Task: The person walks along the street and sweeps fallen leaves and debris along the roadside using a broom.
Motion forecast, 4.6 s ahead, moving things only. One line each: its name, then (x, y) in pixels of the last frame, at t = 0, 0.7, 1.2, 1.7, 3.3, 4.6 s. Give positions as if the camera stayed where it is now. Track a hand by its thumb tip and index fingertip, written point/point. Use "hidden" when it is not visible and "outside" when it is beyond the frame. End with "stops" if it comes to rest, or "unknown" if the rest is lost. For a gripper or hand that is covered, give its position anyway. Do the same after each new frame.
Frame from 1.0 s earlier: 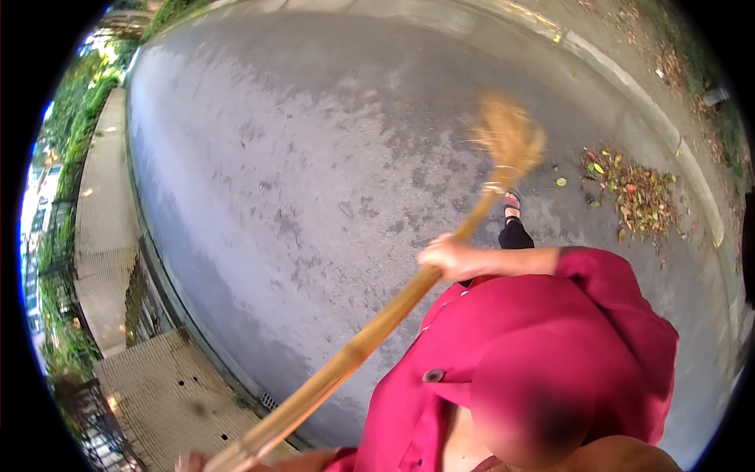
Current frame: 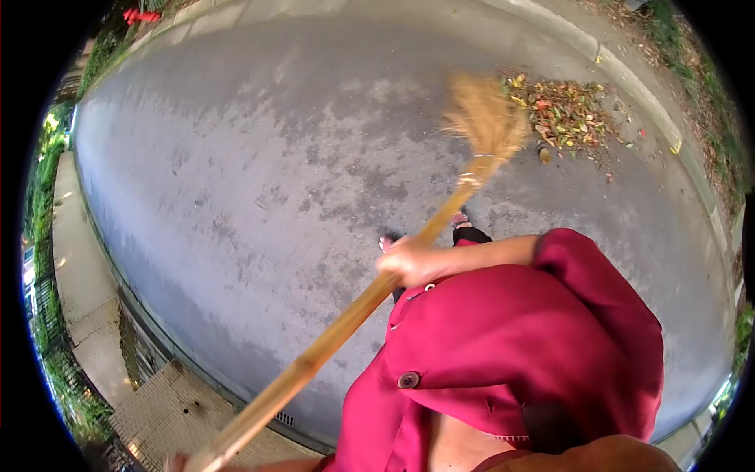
bamboo broom with straw bristles: (380, 290) (360, 392) (321, 421) (214, 368) (270, 311) (127, 265)
left hand: (165, 466)/(164, 460) outside outside (224, 447)/(229, 445) (221, 389)/(229, 387) (105, 311)/(109, 312)
right hand: (397, 278)/(392, 272) (417, 312)/(410, 312) (336, 366)/(330, 368) (231, 341)/(227, 343) (331, 232)/(325, 231) (150, 258)/(147, 257)

